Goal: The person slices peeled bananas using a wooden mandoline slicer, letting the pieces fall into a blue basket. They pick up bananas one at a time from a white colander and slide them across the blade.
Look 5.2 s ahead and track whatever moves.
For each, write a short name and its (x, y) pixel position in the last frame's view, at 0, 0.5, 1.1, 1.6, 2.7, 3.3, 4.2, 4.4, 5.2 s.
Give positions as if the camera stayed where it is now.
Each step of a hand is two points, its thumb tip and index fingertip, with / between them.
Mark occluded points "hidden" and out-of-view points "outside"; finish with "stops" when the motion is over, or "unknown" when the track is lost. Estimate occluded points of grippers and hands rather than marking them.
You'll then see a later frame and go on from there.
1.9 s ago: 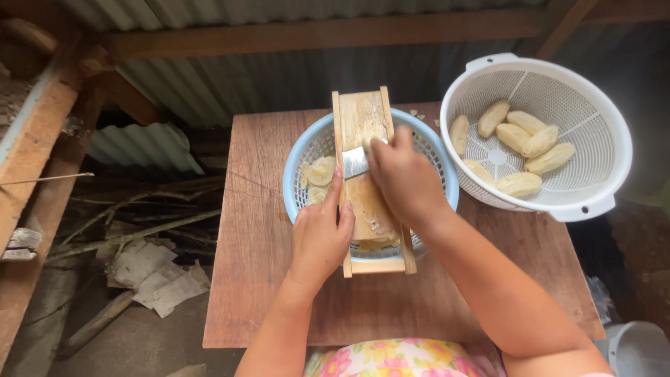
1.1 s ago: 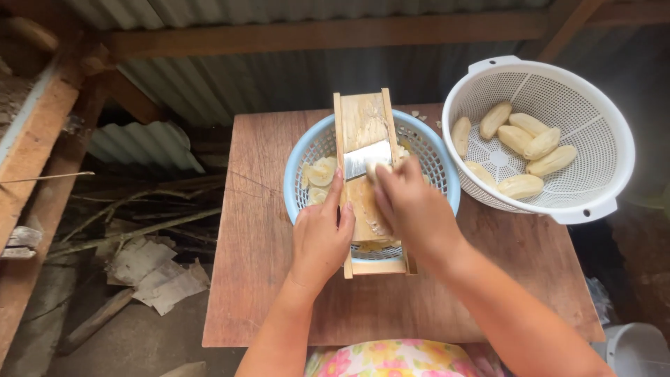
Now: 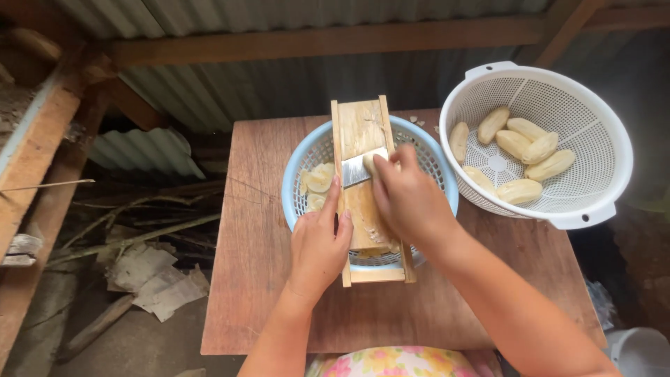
peeled banana: (374, 163) (372, 139) (375, 159) (372, 138) (373, 136) (377, 152) (377, 168) (370, 130) (373, 189)
right hand: (376, 178)/(377, 164) (371, 154)/(378, 146) (375, 177)/(381, 166) (369, 150)/(377, 144) (371, 150)/(380, 146) (376, 169)/(384, 164) (377, 185)/(386, 179) (369, 148)/(377, 137) (390, 216)/(366, 186)

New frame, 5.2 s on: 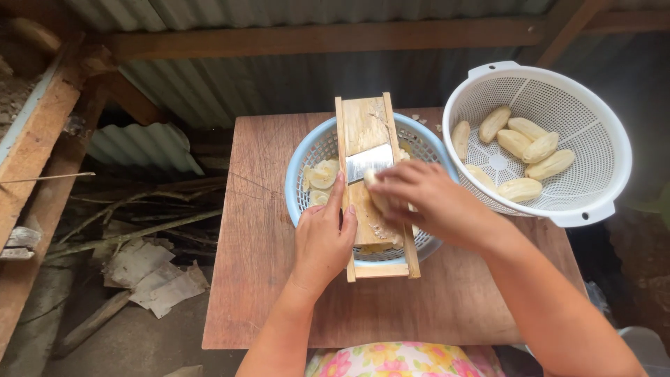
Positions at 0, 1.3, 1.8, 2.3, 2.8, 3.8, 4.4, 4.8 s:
wooden mandoline slicer: (372, 185) (374, 183) (371, 185) (371, 185) (371, 187) (378, 186) (375, 187) (354, 174)
peeled banana: (376, 186) (379, 179) (374, 199) (377, 198) (376, 186) (387, 198) (380, 136) (375, 117)
left hand: (351, 210)/(341, 172) (352, 211)/(344, 173) (349, 210)/(341, 172) (350, 213)/(341, 174) (350, 214)/(340, 174) (355, 215)/(348, 175) (358, 218)/(342, 178) (325, 197)/(317, 160)
right hand: (393, 214)/(369, 184) (384, 201)/(373, 170) (377, 225)/(367, 190) (378, 218)/(371, 183) (379, 202)/(372, 167) (390, 222)/(384, 185) (380, 152)/(376, 125) (388, 114)/(379, 91)

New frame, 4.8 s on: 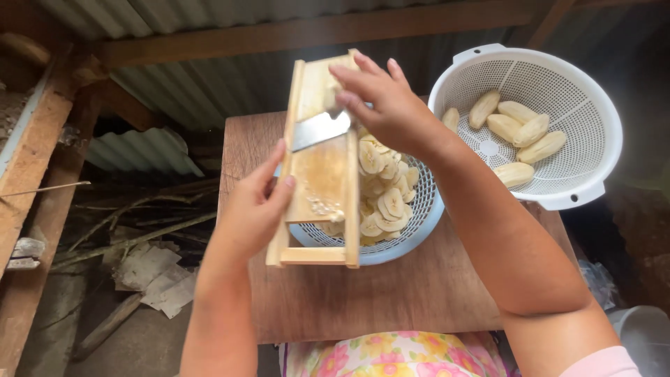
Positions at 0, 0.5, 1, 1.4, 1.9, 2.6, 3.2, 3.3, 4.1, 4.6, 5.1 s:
wooden mandoline slicer: (319, 159) (308, 157) (316, 171) (332, 180) (328, 173) (323, 166) (324, 167) (325, 164) (322, 165) stops
peeled banana: (334, 101) (321, 91) (329, 109) (336, 136) (328, 171) (333, 177) (327, 165) (326, 185) (325, 179) stops
left hand: (290, 183)/(282, 148) (277, 179)/(272, 144) (290, 189)/(284, 156) (309, 207)/(301, 170) (311, 201)/(293, 170) (307, 198)/(289, 166) (307, 199)/(289, 166) (308, 197)/(291, 164) (325, 216)/(326, 203) (329, 237)/(327, 216) (321, 230)/(318, 222)
right hand: (345, 96)/(337, 74) (369, 164)/(371, 140) (386, 167)/(387, 150) (342, 147)/(329, 125) (340, 199)/(325, 173) (337, 192)/(325, 163) (332, 175)/(319, 148) (335, 207)/(319, 181) (339, 198)/(319, 173) (344, 196)/(321, 172) (345, 200)/(325, 176)

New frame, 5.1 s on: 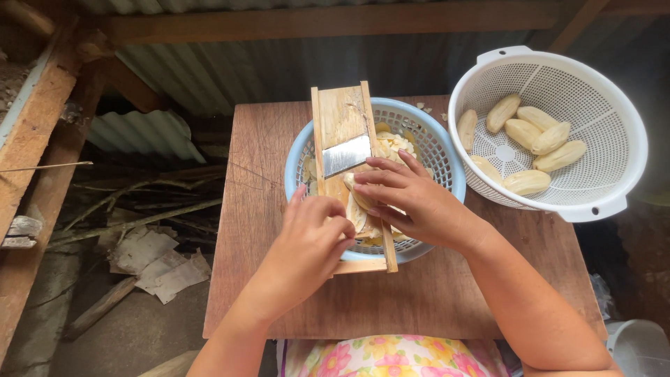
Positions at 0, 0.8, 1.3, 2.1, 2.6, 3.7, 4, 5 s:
peeled banana: (360, 191) (358, 186) (358, 186) (356, 191) (356, 158) (358, 166) (355, 143) (359, 195)
thin banana slice: (355, 215) (350, 207) (368, 202) hidden hidden hidden hidden hidden
left hand: (347, 245)/(345, 236) (337, 206)/(334, 191) (339, 213)/(332, 199) (325, 194)/(313, 165) (327, 199)/(316, 167) stops
right hand: (373, 214)/(354, 188) (371, 240)/(352, 217) (390, 201)/(374, 181) (364, 209)/(349, 177) (362, 173)/(349, 145) (361, 182)/(349, 152) (357, 163)/(347, 136) (363, 209)/(351, 179)

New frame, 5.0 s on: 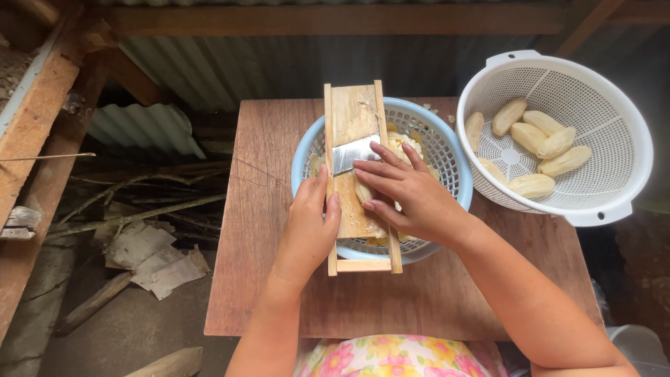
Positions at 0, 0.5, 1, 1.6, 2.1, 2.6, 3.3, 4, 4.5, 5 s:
peeled banana: (364, 192) (362, 136) (361, 191) (367, 170) (353, 184) (364, 192) (360, 174) (362, 197) (367, 182) (364, 155)
right hand: (367, 206)/(356, 176) (363, 151)/(355, 124) (365, 206)/(354, 175) (369, 186)/(359, 158) (356, 196)/(345, 169) (365, 207)/(355, 175) (361, 186)/(353, 158) (365, 214)/(351, 181) (369, 196)/(359, 170) (366, 168)/(357, 148)

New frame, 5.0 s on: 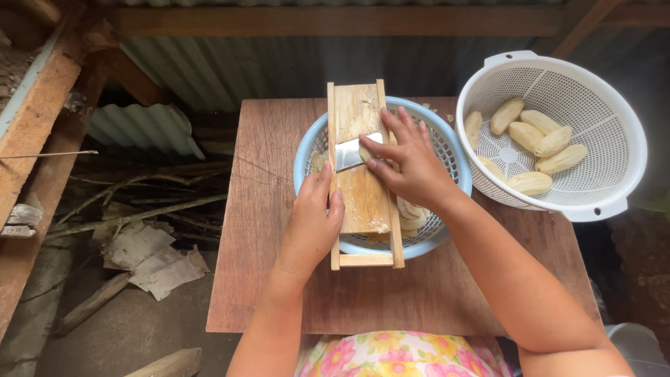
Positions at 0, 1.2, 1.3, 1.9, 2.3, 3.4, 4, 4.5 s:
peeled banana: (366, 152) (368, 160) (369, 150) (368, 174) (367, 171) (369, 167) (363, 172) (366, 166)
right hand: (368, 165)/(360, 145) (369, 171)/(363, 150) (370, 157)/(363, 138) (372, 189)/(369, 177) (368, 182)/(369, 172) (370, 174)/(372, 165) (364, 178)/(361, 170) (362, 170)/(364, 161)

